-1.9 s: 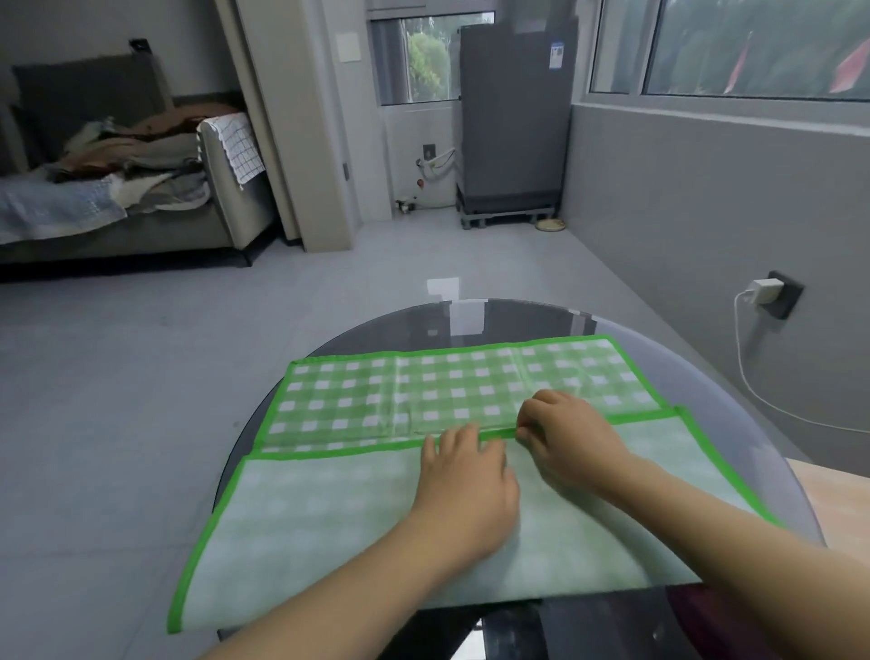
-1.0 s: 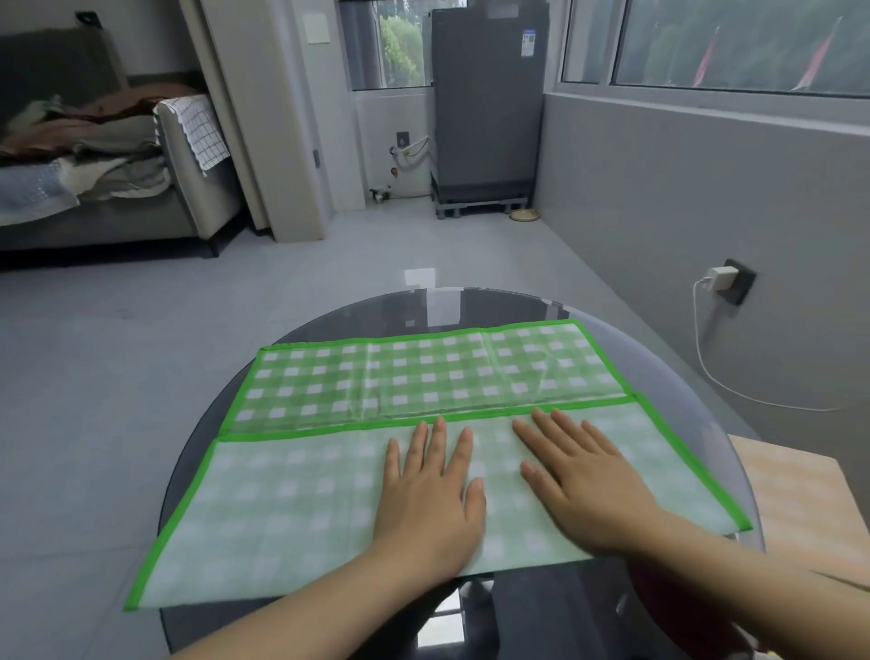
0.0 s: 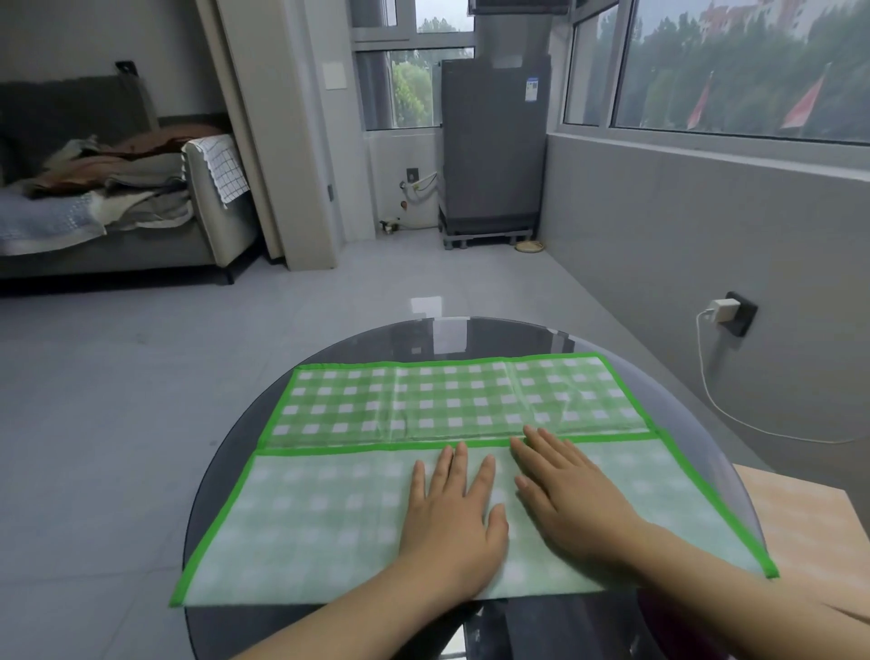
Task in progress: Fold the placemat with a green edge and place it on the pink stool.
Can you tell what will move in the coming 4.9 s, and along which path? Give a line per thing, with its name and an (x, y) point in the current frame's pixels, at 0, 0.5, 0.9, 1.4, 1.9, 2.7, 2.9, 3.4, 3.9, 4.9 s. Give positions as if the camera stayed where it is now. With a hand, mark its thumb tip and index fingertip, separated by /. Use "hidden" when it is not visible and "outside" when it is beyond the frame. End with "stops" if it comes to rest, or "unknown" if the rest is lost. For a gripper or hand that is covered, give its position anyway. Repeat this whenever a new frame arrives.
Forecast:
green checked placemat with green edge: (462, 469) (467, 469) (468, 468) (457, 468) (456, 472) (475, 517) (473, 517) (474, 515) (475, 514) (459, 521)
left hand: (503, 504)/(492, 443) (401, 485)/(388, 437) (362, 475)/(351, 432) (405, 365)/(406, 358) (409, 350)/(407, 352) (388, 457)/(380, 464) (396, 530)/(389, 544) (403, 598)/(396, 602) (438, 498)/(444, 484) (462, 477)/(452, 427)
right hand: (518, 469)/(511, 423) (511, 475)/(505, 428) (505, 469)/(499, 434) (497, 367)/(498, 359) (501, 350)/(505, 353) (550, 452)/(552, 447) (560, 523)/(569, 522) (556, 586)/(570, 581) (514, 527)/(520, 509) (566, 451)/(574, 408)

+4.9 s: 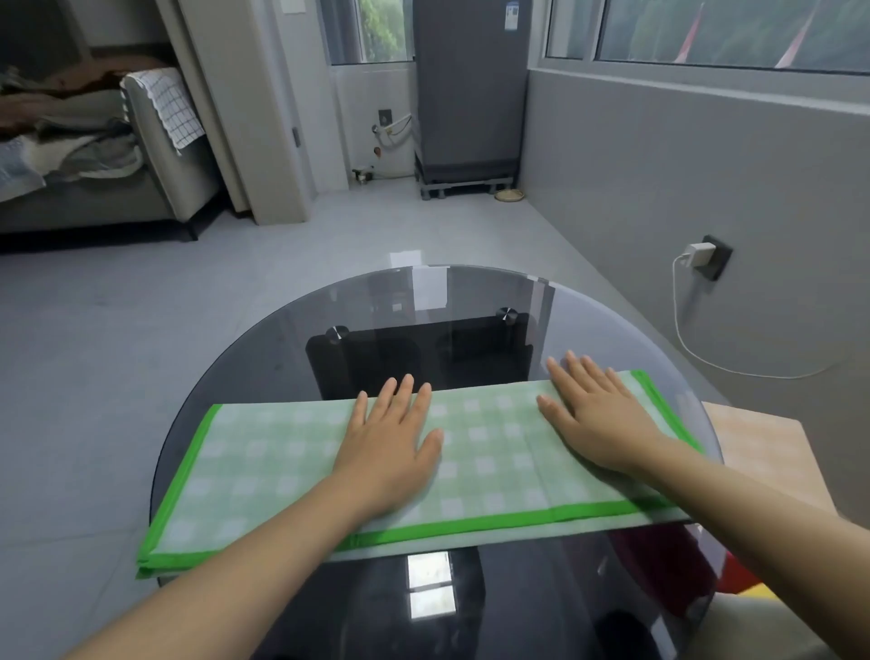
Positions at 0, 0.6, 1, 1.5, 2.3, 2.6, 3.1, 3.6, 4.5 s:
green checked placemat with green edge: (435, 465) (492, 469) (489, 466) (484, 462) (546, 466) (569, 469) (574, 463) (559, 462) (541, 437)
left hand: (436, 423)/(426, 374) (338, 421)/(344, 379) (322, 436)/(303, 400) (267, 414)/(258, 398) (437, 306)/(421, 315) (498, 351)/(473, 351) (475, 391)/(485, 384) (497, 421)/(495, 390) (508, 460)/(496, 400)
right hand: (540, 393)/(548, 351) (459, 426)/(451, 377) (427, 435)/(406, 398) (368, 518)/(368, 419) (488, 346)/(461, 384) (499, 422)/(507, 413) (540, 452)/(535, 412) (547, 445)/(536, 428) (572, 466)/(547, 396)

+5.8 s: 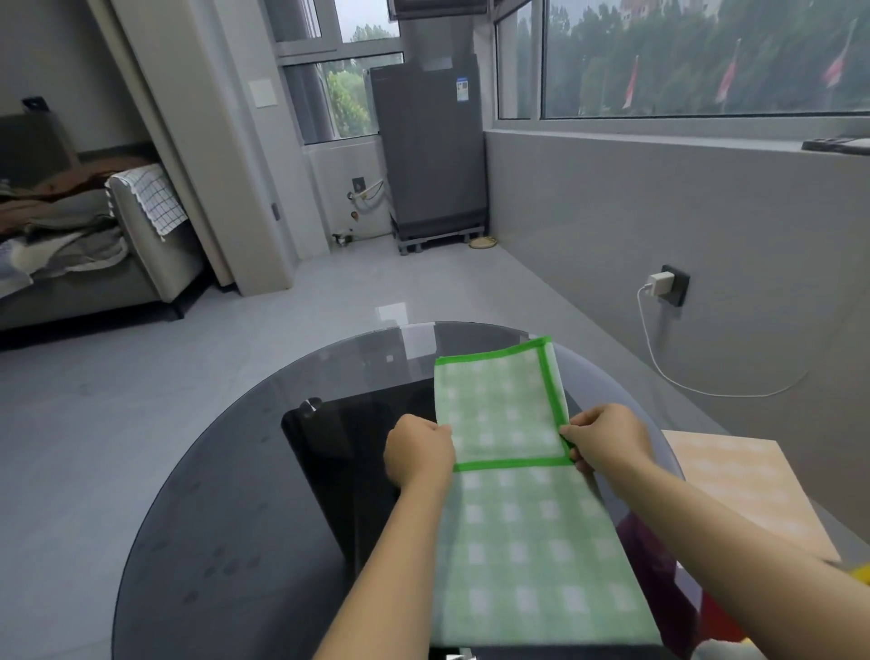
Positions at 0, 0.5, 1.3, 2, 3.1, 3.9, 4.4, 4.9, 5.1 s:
green checked placemat with green edge: (517, 490) (519, 479) (531, 539) (527, 542) (629, 464) (807, 407) (742, 475) (737, 488) (735, 489)
left hand: (439, 426)/(444, 440) (407, 411)/(440, 426) (450, 458)/(460, 457) (513, 494)/(498, 443) (568, 391)/(553, 381) (751, 416)/(720, 391) (703, 498)/(692, 476) (691, 509)/(687, 496) (689, 511)/(663, 477)
right hand: (565, 428)/(567, 438) (583, 406)/(566, 423) (561, 464)/(561, 456) (535, 492)/(540, 439) (676, 387)/(685, 392) outside (803, 514)/(808, 500) (798, 522)/(803, 512) (792, 525)/(805, 498)

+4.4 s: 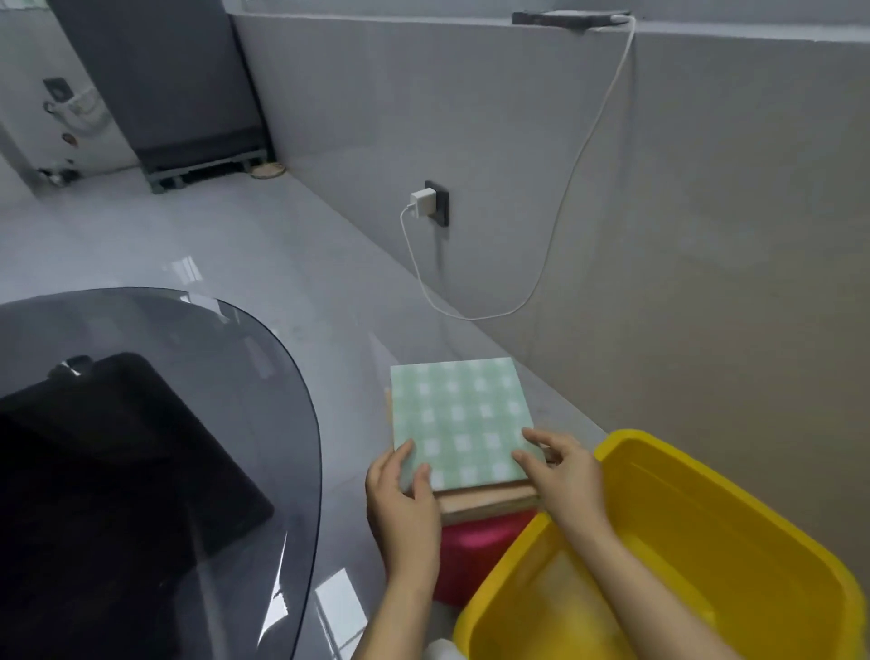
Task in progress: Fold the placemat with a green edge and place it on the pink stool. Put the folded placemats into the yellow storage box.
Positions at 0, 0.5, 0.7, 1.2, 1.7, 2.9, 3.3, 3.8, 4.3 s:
green checked placemat with green edge: (462, 422) (460, 436) (462, 436) (456, 438) (455, 440) (637, 628) (630, 616) (625, 621) (620, 623)
stack of folded orange checked placemats: (478, 501) (478, 501) (478, 501) (468, 507) (476, 522) outside outside outside outside
left hand: (421, 463)/(413, 439) (416, 476)/(408, 464) (416, 478)/(390, 444) (422, 440)/(417, 463) (410, 427)/(415, 449) (627, 630)/(623, 559) (616, 623)/(614, 549) (606, 632)/(594, 584) (608, 621)/(619, 573)
right hand: (515, 449)/(523, 429) (514, 457)/(519, 443) (513, 459)/(525, 424) (494, 444)/(492, 447) (493, 414)/(491, 432) (656, 636)/(714, 629) (640, 623)/(693, 617) (635, 641)/(678, 636) (635, 640)/(684, 631)

